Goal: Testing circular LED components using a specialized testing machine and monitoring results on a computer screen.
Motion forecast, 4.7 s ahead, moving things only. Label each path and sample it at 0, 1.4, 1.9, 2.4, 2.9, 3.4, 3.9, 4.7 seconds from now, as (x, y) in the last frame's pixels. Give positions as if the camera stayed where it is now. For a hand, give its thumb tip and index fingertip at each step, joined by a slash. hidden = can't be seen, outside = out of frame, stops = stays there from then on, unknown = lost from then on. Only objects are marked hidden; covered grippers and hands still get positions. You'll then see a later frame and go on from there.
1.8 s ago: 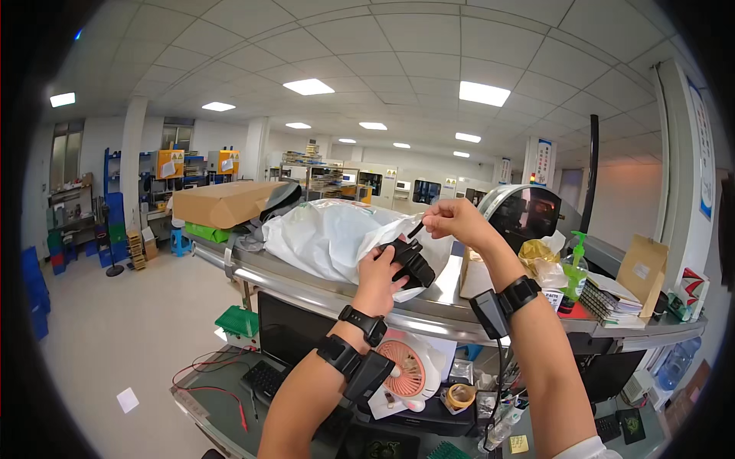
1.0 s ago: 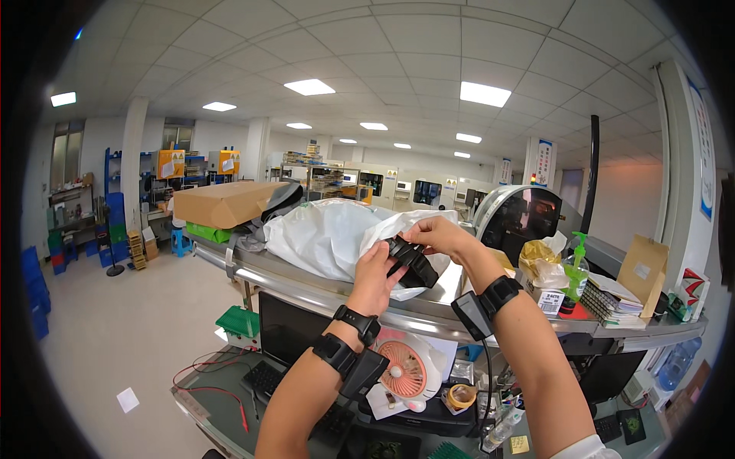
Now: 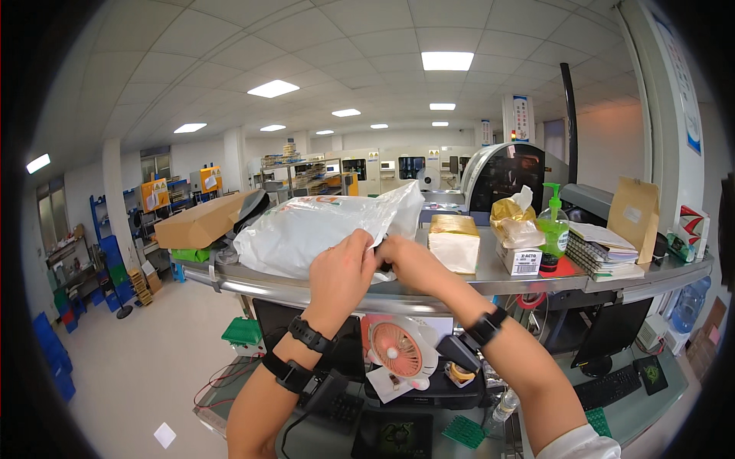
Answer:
right hand: (390, 264)/(384, 262) (493, 455)/outside outside outside unknown

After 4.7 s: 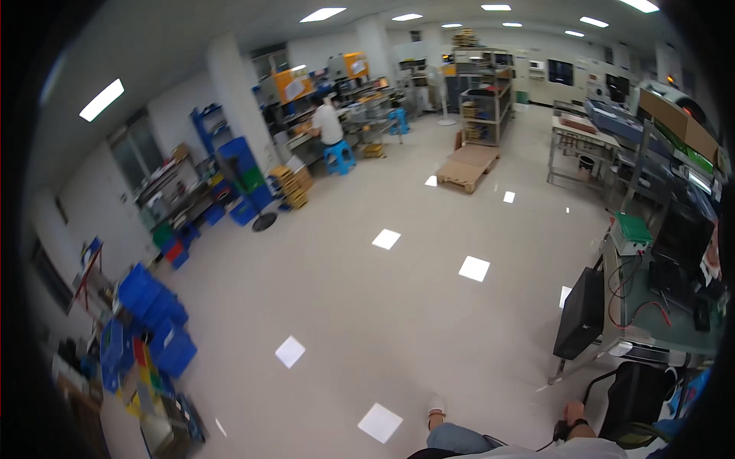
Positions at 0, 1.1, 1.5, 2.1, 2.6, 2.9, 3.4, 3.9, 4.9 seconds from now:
left hand: outside (366, 193)/(363, 197) (361, 169)/(359, 173) (405, 113)/(409, 117) (405, 106)/(406, 108) (413, 99)/(414, 100) (422, 92)/(421, 93) (422, 88)/(421, 88) (398, 89)/(398, 90)
right hand: (566, 404)/(565, 408) (460, 324)/(462, 332) (445, 173)/(445, 177) (404, 116)/(404, 112) (404, 108)/(402, 109) (413, 101)/(411, 102) (421, 94)/(419, 94) (422, 89)/(420, 90) (399, 91)/(396, 94)

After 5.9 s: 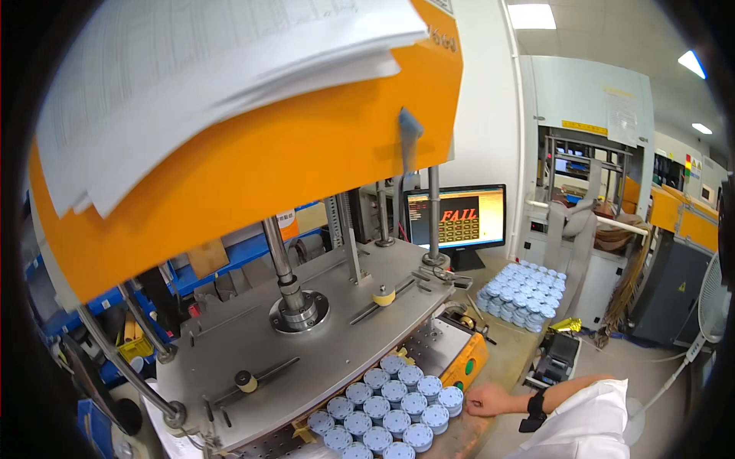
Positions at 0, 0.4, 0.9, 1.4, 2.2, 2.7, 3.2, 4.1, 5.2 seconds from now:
right hand: (467, 411)/(475, 407) (460, 411)/(468, 407) (469, 402)/(472, 403) (475, 412)/(476, 413) (457, 440)/(448, 434) (433, 439)/(429, 418) (438, 440)/(433, 417) (445, 422)/(438, 399) (446, 434)/(434, 416)

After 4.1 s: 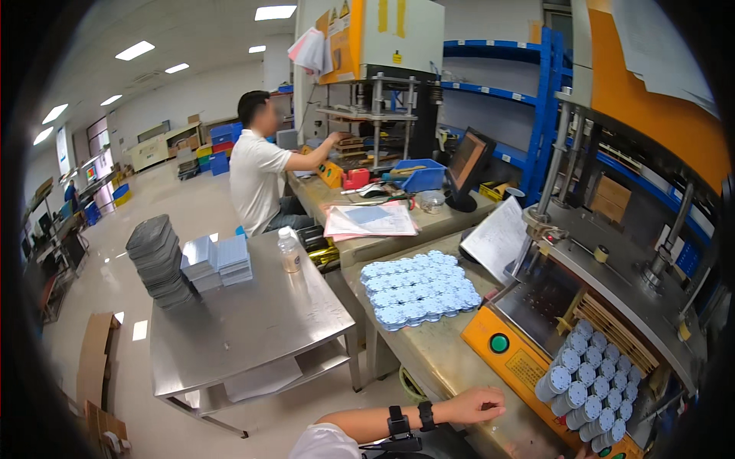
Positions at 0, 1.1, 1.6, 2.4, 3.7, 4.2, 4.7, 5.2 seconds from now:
left hand: (503, 410)/(493, 411) (487, 405)/(476, 411) (484, 404)/(472, 410) (480, 401)/(469, 407) (612, 301)/(611, 281) (599, 290)/(595, 280) (601, 294)/(598, 271) (474, 380)/(479, 363)
right hand: (560, 457)/(585, 444) outside/(572, 443) outside outside outside stops

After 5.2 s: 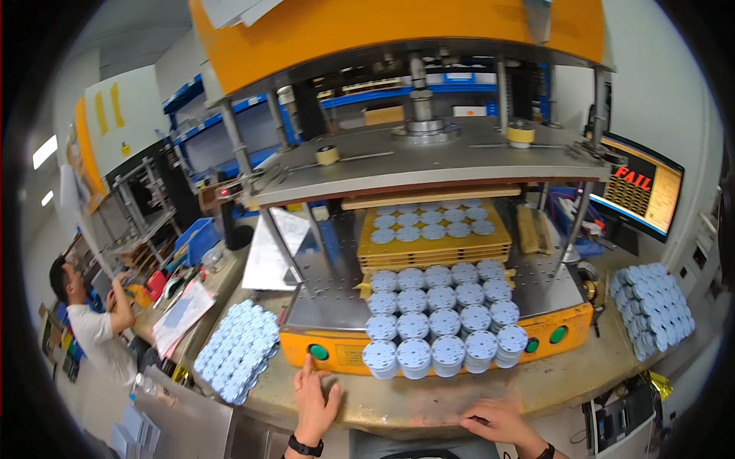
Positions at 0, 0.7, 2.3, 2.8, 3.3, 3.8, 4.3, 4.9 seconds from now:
left hand: (338, 390)/(328, 375) (330, 385)/(323, 386) (328, 385)/(320, 389) (328, 386)/(319, 390) (328, 386)/(317, 397) (343, 407)/(324, 411) (397, 251)/(384, 224) (385, 227)/(406, 209)
right hand: (464, 421)/(466, 418) (457, 425)/(458, 419) (467, 393)/(481, 366) (469, 391)/(487, 366) (471, 391)/(479, 390) (464, 398)/(471, 397) (470, 401)/(478, 401) (472, 405)/(479, 405)

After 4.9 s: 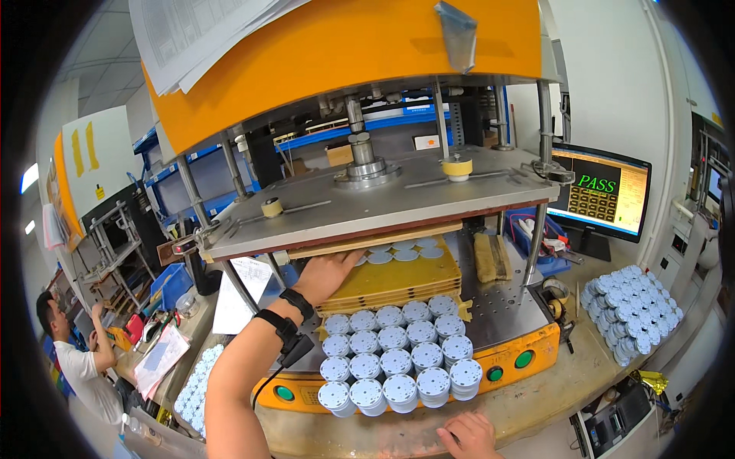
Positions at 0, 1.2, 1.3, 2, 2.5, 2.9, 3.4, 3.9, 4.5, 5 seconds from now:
panel of round white LED boards: (388, 249) (211, 386) stops
panel of round white LED boards: (396, 347) (390, 347) (394, 347) (390, 260) (379, 262) (378, 260) (377, 262) (376, 264) (381, 269) (381, 269)
left hand: (341, 268)/(359, 249) (314, 446)/(318, 436) (323, 447)/(328, 437) (332, 439)/(331, 432) (334, 440)/(333, 431) (334, 440)/(332, 431) (335, 440)/(333, 432) (335, 441)/(333, 432) (320, 428)/(312, 419) (314, 421)/(301, 411)
right hand: (440, 432)/(448, 431) (450, 399)/(434, 359) (451, 400)/(434, 360) (434, 276)/(417, 257) (418, 275)/(404, 257) (418, 274)/(404, 256) unknown

